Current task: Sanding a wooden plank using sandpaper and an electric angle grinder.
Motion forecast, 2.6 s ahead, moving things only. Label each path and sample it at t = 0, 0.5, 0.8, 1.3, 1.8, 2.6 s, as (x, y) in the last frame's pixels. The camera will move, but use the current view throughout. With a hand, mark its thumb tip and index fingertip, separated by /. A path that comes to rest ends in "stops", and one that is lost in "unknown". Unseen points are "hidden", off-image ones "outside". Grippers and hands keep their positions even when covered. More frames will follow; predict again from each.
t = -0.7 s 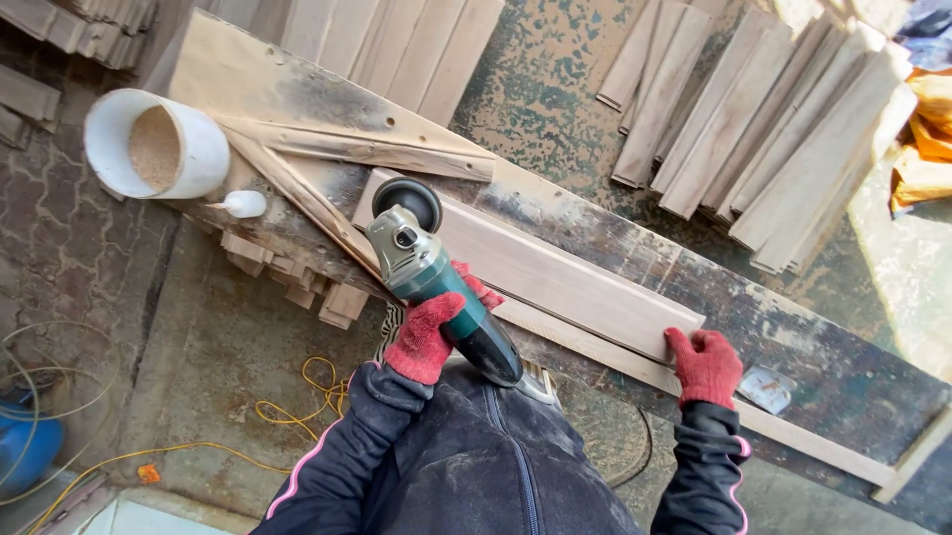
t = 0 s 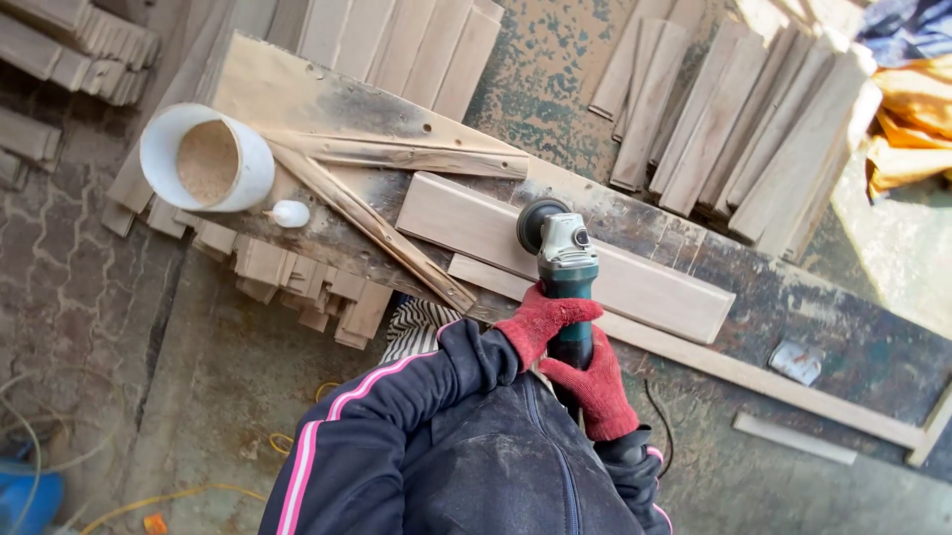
teal and silver angle grinder: (565, 282) (534, 291) (507, 276) (550, 294) (529, 288) (474, 265)
left hand: (594, 311)/(575, 291) (560, 317)/(549, 296) (536, 298)/(525, 282) (570, 316)/(558, 296) (557, 307)/(545, 294) (505, 280)/(496, 270)
right hand: (526, 366)/(561, 331) (478, 349)/(521, 339) (455, 342)/(501, 318) (503, 354)/(539, 344) (481, 352)/(524, 329) (437, 343)/(482, 310)

